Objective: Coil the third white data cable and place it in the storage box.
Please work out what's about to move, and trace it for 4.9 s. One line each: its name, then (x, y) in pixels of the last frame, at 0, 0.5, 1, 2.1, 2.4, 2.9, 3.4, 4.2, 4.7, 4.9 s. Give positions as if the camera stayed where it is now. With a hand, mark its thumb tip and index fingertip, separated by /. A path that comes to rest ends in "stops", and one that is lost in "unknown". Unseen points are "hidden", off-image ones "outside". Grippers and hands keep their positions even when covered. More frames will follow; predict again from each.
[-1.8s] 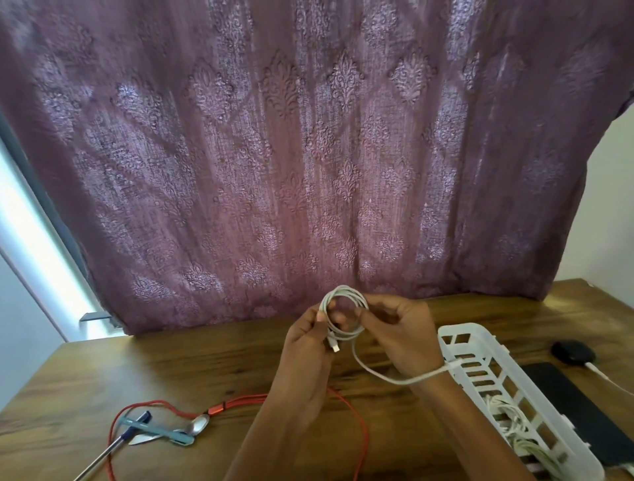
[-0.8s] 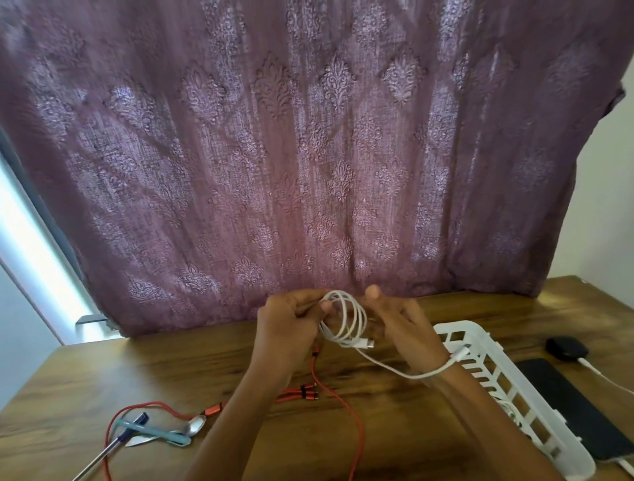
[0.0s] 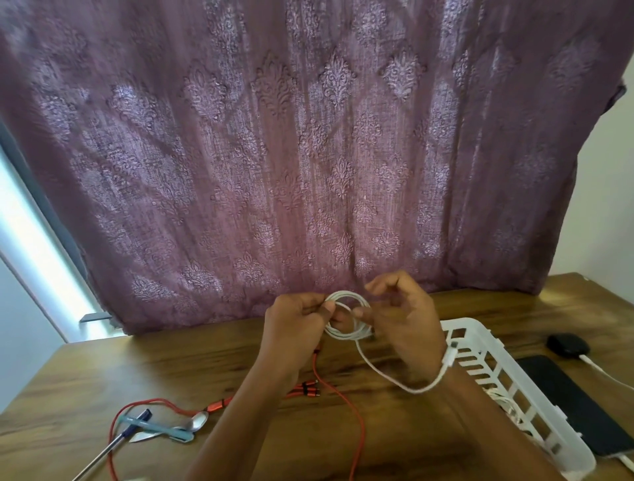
white data cable: (347, 316) (344, 313) (336, 310) (337, 306) (345, 319) (343, 331) (346, 324) (335, 328) stops
left hand: (329, 303)/(350, 314) (331, 298)/(347, 294) (316, 299)/(331, 293) (322, 306)/(334, 303) (341, 310)/(339, 289) (326, 315)/(344, 306) (334, 314)/(346, 310) (323, 321)/(337, 306) (324, 314)/(338, 298) (322, 314)/(334, 303)
right hand: (348, 313)/(367, 297) (348, 308)/(351, 314) (376, 283)/(377, 296) (350, 307)/(334, 317) (351, 311)/(345, 323) (347, 319)/(346, 331) (358, 312)/(357, 309) (347, 314)/(353, 333) (355, 304)/(357, 314) (364, 307)/(359, 301)

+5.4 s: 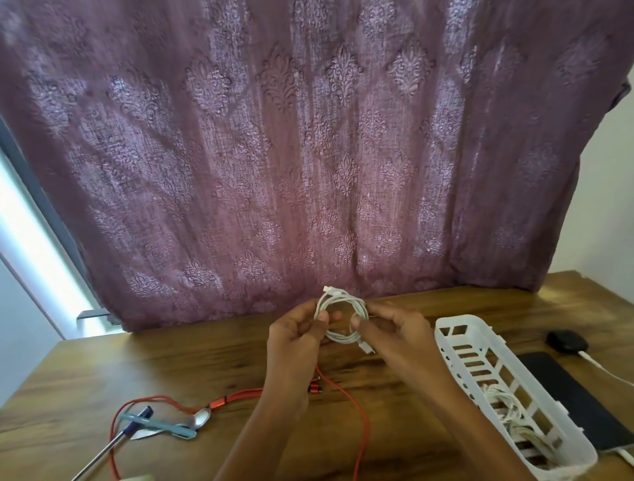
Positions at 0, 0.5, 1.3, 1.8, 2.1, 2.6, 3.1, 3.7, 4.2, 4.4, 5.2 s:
white data cable: (341, 317) (358, 331) (344, 328) (346, 330) (349, 326) (346, 326) (351, 329) (354, 328) (404, 339) (455, 353) (471, 359)
left hand: (328, 314)/(340, 301) (342, 321)/(351, 266) (331, 312)/(345, 305) (332, 314)/(341, 302) (333, 308)/(348, 300) (330, 308)/(341, 298) (338, 312)/(344, 301) (346, 309)/(348, 299) (396, 338)/(400, 320) (443, 360)/(434, 331) (484, 375)/(463, 349)
right hand: (352, 313)/(343, 312) (362, 320)/(348, 320) (357, 304)/(363, 309) (364, 313)/(367, 320) (384, 305)/(378, 306) (363, 323)/(356, 321) (355, 325)/(347, 323) (363, 320)/(350, 326) (423, 344)/(422, 339) (475, 349)/(479, 351) (474, 344)/(464, 343)

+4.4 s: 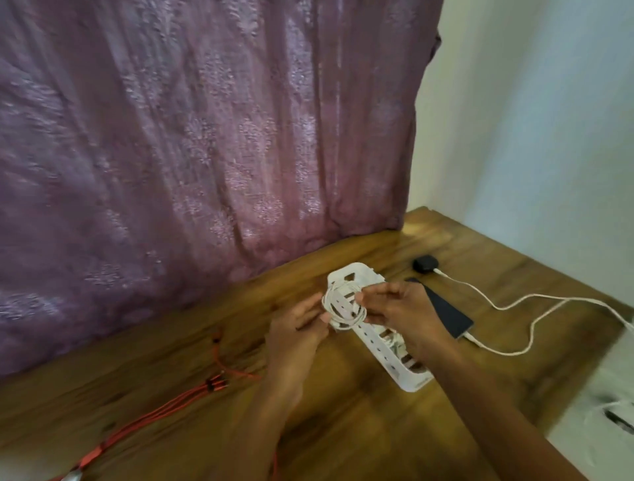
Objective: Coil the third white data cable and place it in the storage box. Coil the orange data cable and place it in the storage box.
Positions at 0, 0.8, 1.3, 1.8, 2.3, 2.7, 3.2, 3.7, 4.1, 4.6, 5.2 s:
white data cable: (344, 304) (360, 303) (364, 316) (364, 311) (364, 312) (363, 310) (361, 311) (365, 312) (367, 313) stops
left hand: (334, 314)/(323, 289) (372, 314)/(353, 296) (366, 316)/(349, 299) (368, 316)/(351, 301) (368, 317)/(353, 305) (369, 313)/(352, 307) (369, 317)/(352, 311) (366, 320)/(340, 303) (301, 368)/(274, 343) outside/(164, 440) (160, 455)/(142, 421)
right hand: (360, 295)/(363, 295) (362, 287)/(354, 289) (365, 305)/(356, 300) (363, 296)/(355, 298) (360, 300)/(356, 302) (360, 298)/(353, 300) (363, 302)/(351, 296) (367, 298)/(351, 289) (305, 309)/(299, 302) (213, 406)/(212, 387) (206, 388)/(196, 381)

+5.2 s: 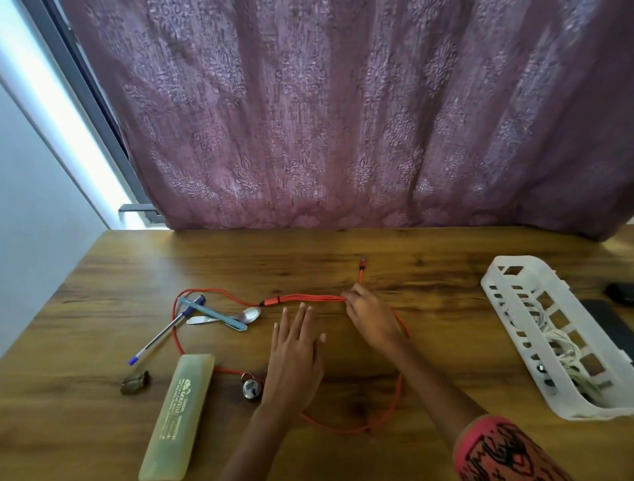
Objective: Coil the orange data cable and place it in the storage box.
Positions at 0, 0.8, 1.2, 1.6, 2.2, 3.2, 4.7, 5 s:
orange multi-head data cable: (312, 298) (386, 221) (378, 223) (392, 213) (423, 213) (410, 213) (383, 208) (434, 217)
left hand: (322, 328)/(311, 298) (380, 222)/(388, 215) (369, 202)/(364, 193) (365, 208)/(376, 202) (446, 208)/(462, 199) (402, 216)/(422, 208) (376, 232)/(403, 195) (438, 211)/(453, 224)
right hand: (350, 300)/(342, 291) (391, 229)/(406, 203) (382, 235)/(378, 236) (413, 213)/(400, 205) (431, 200)/(419, 189) (452, 209)/(436, 208) (432, 243)/(429, 242) (473, 179)/(449, 177)

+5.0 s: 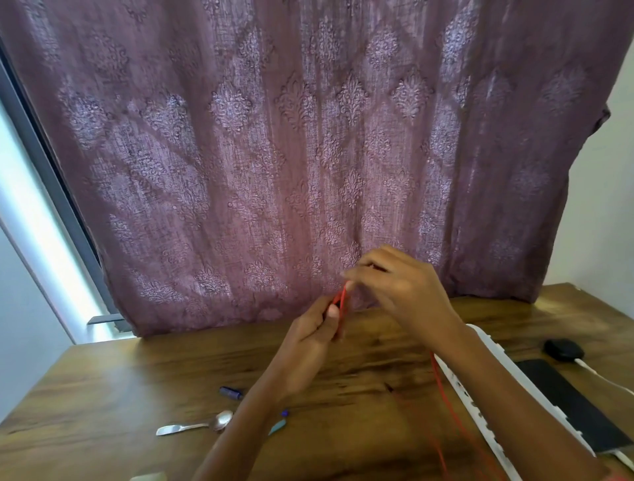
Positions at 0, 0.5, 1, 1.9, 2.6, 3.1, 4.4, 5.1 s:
orange multi-head data cable: (341, 304) (297, 276) (290, 304) (321, 297) (324, 317) (348, 323) (338, 331) (346, 328)
left hand: (340, 300)/(357, 308) (281, 258)/(304, 255) (297, 303)/(308, 291) (303, 274)/(338, 279) (328, 325)/(341, 318) (347, 301)/(370, 313) (327, 312)/(354, 323) (331, 291)/(342, 323)
right hand: (361, 274)/(346, 273) (347, 317)/(333, 301) (341, 329)/(334, 331) (361, 300)/(344, 281) (345, 328)/(332, 327) (366, 277)/(345, 270) (351, 343)/(335, 351) (354, 335)/(341, 332)

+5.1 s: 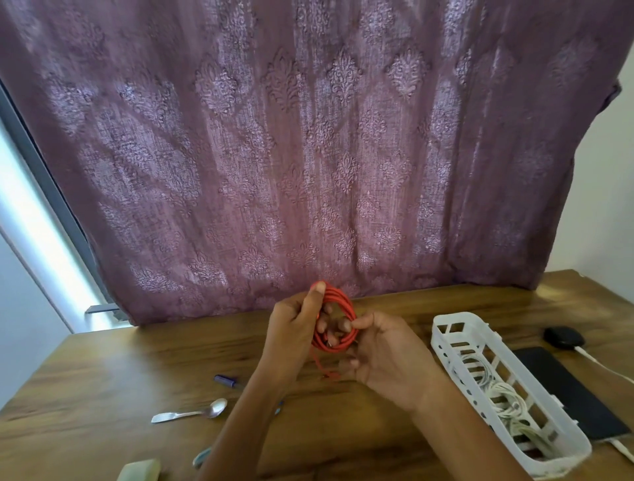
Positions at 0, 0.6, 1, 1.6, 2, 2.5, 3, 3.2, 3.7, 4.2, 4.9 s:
orange multi-head data cable: (334, 318) (333, 310) (324, 314) (323, 314) (317, 307) (332, 323) (307, 303) (304, 302) (323, 308) (330, 325) (335, 322)
left hand: (319, 280)/(330, 313) (321, 285)/(321, 280) (315, 292)/(328, 293) (306, 289)/(324, 298) (296, 287)/(318, 294) (319, 301)/(337, 301) (282, 283)/(306, 285) (283, 282)/(304, 280) (302, 292)/(327, 291) (338, 305)/(352, 300) (340, 301)/(351, 290)
right hand: (342, 326)/(328, 322) (339, 315)/(351, 311) (362, 299)/(356, 306) (368, 302)/(388, 295) (363, 308)/(351, 311) (442, 241)/(423, 252) (387, 312)/(383, 305) (359, 342)/(387, 288) (344, 298)/(331, 295) (337, 299)/(336, 300) (339, 310)/(334, 320)

